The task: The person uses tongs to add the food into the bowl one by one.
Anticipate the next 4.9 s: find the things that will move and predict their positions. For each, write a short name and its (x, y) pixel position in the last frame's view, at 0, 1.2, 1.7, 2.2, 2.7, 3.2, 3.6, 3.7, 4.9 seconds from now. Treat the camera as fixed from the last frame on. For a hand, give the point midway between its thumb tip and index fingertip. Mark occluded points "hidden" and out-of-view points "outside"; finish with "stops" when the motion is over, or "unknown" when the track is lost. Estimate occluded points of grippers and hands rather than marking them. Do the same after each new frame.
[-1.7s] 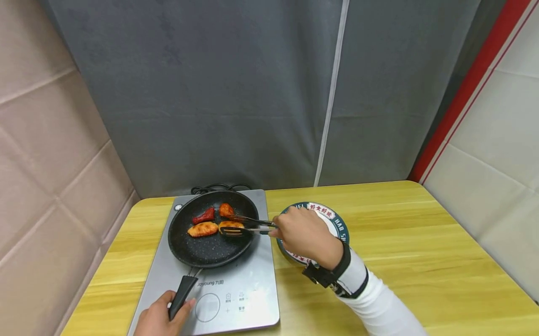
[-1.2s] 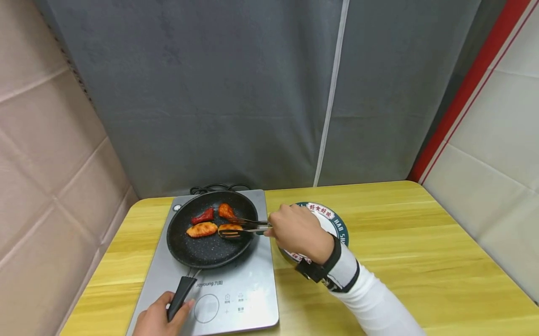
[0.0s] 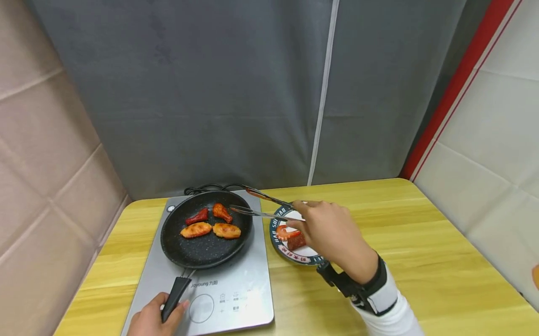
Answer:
metal tongs: (269, 207) (322, 241) (330, 240) (335, 246) (330, 244) (329, 242) (326, 233) (322, 233) (226, 237)
dark red slab of meat: (296, 241) (296, 241) (301, 238) (301, 242) (301, 241) (300, 238) (295, 229) (292, 230) (196, 244)
right hand: (292, 221) (339, 246) (348, 245) (355, 250) (347, 249) (347, 247) (347, 241) (343, 239) (248, 243)

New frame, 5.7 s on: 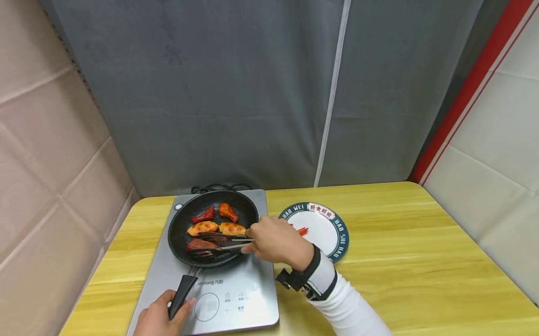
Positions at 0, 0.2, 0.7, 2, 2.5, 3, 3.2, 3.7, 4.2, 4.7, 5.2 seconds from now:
metal tongs: (228, 244) (234, 242) (267, 222) (325, 234) (324, 235) (325, 231) (325, 227) (292, 228) (260, 237) (253, 236) (248, 233)
orange and white shrimp: (297, 231) (297, 231) (297, 231) (297, 231) (295, 229) (296, 225) (293, 220) (258, 222) (228, 240) (220, 243) (216, 248)
right hand: (249, 251) (252, 251) (288, 232) (341, 239) (341, 243) (345, 241) (345, 238) (319, 241) (287, 246) (278, 240) (270, 238)

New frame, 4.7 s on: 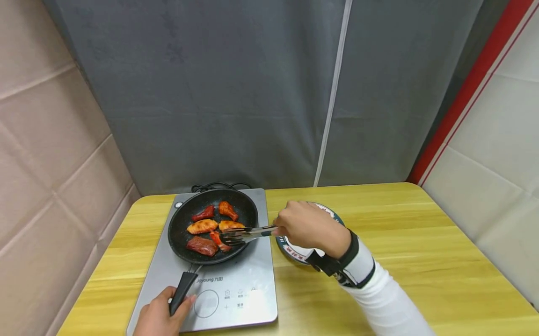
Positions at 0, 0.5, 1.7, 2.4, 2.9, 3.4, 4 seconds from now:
metal tongs: (253, 233) (247, 230) (247, 232) (242, 224) (247, 221) (313, 224) hidden
right hand: (277, 237) (269, 236) (268, 235) (259, 226) (268, 224) (333, 237) unknown

